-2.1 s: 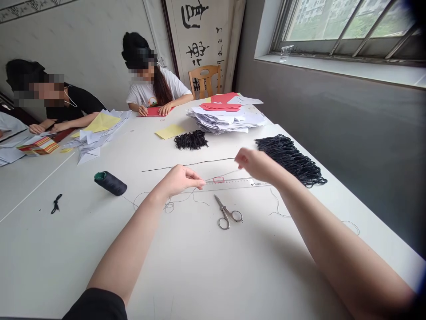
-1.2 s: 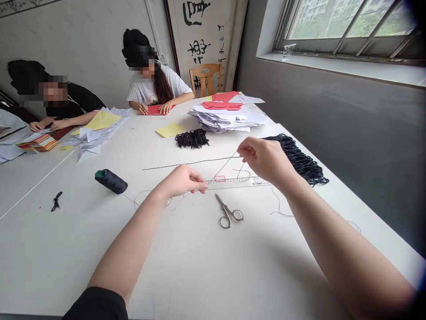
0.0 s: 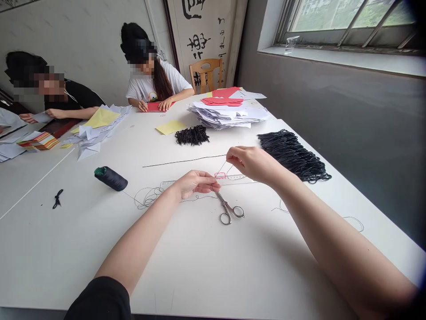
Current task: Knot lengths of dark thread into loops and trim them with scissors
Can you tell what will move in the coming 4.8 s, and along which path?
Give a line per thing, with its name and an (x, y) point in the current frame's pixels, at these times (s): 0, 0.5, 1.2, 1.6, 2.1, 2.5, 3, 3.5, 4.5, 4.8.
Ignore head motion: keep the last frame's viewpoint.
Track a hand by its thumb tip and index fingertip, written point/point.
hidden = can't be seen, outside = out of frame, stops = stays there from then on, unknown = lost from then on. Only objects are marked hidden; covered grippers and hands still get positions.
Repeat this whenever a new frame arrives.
small metal scissors: (228, 207) (228, 207) (228, 207) (223, 205) (221, 209) (219, 206) (216, 202) stops
length of dark thread: (222, 167) (232, 158) (232, 171) stops
right hand: (232, 159)/(230, 163) (246, 148)/(242, 150) (242, 156)/(241, 151) (228, 211)/(233, 207) (232, 215)/(232, 213) (229, 213)/(226, 208) (217, 213)/(229, 218) (215, 213)/(228, 219) stops

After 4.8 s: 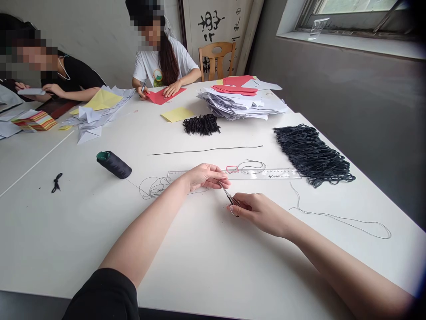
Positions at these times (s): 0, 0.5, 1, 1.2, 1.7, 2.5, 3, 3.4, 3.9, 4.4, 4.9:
small metal scissors: (230, 196) (238, 197) (239, 201) (238, 207) (236, 209) stops
left hand: (231, 176)/(228, 180) (230, 176)/(228, 180) (231, 177)/(228, 180) (231, 177)/(227, 180) (228, 185)/(225, 188) (231, 175)/(228, 189) (227, 169)/(227, 184) (227, 168)/(228, 184) (226, 172)/(225, 181) (228, 165)/(225, 166) (223, 156)/(222, 157)
right hand: (231, 206)/(241, 216) (243, 208)/(248, 210) (244, 213)/(249, 206) (246, 214)/(244, 207) (244, 189)/(235, 179) (246, 180)/(240, 174) (220, 184)/(219, 188) (221, 185)/(221, 185) (233, 170)/(235, 176) (261, 159)/(258, 159) (243, 152)/(240, 155)

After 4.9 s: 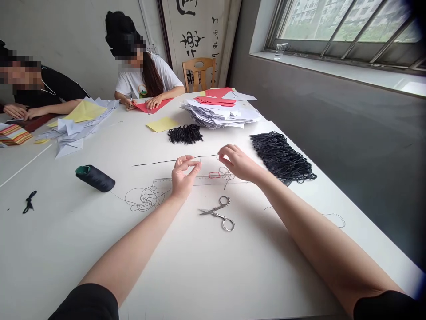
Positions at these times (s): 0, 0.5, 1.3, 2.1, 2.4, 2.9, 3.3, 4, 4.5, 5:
length of dark thread: (224, 172) (206, 168) (209, 173) (209, 176) (210, 176) (227, 161) (215, 175) (222, 158) (212, 171) (211, 172)
left hand: (202, 165)/(202, 165) (206, 168)/(206, 168) (210, 169)/(208, 174) (208, 171)/(209, 175) (207, 169)/(206, 176) (208, 170)/(203, 177) (207, 169)/(202, 176) (202, 171)/(204, 174) (210, 174)/(212, 167) (210, 172)/(210, 172)
right hand: (221, 160)/(219, 162) (206, 167)/(208, 169) (208, 166)/(207, 172) (208, 168)/(203, 169) (212, 160)/(212, 167) (254, 137)/(253, 141) (227, 158)/(223, 153) (231, 148)/(231, 156) (215, 168)/(215, 175) (215, 167)/(216, 174)

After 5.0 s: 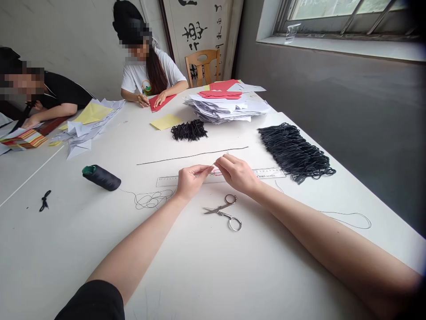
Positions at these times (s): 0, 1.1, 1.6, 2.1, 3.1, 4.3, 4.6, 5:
length of dark thread: (215, 169) (226, 159) (215, 177) (217, 165) (231, 161) stops
left hand: (214, 169)/(214, 169) (216, 176)/(213, 179) (216, 170)/(217, 165) (213, 171)/(210, 174) (218, 182)/(215, 186) (218, 185)/(214, 189) stops
right hand: (219, 164)/(221, 171) (236, 145)/(235, 153) (219, 164)/(220, 171) (228, 150)/(230, 160) (249, 138)/(246, 147) (241, 216)/(237, 215) (231, 215)/(244, 215) (228, 213)/(243, 213)

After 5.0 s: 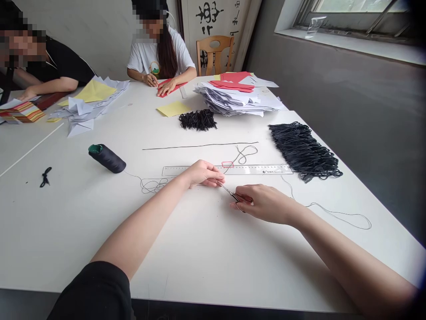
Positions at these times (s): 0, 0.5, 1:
small metal scissors: (234, 196) (235, 196) (239, 208)
right hand: (236, 203)/(251, 205) (235, 202)/(253, 204) (248, 217)/(248, 211)

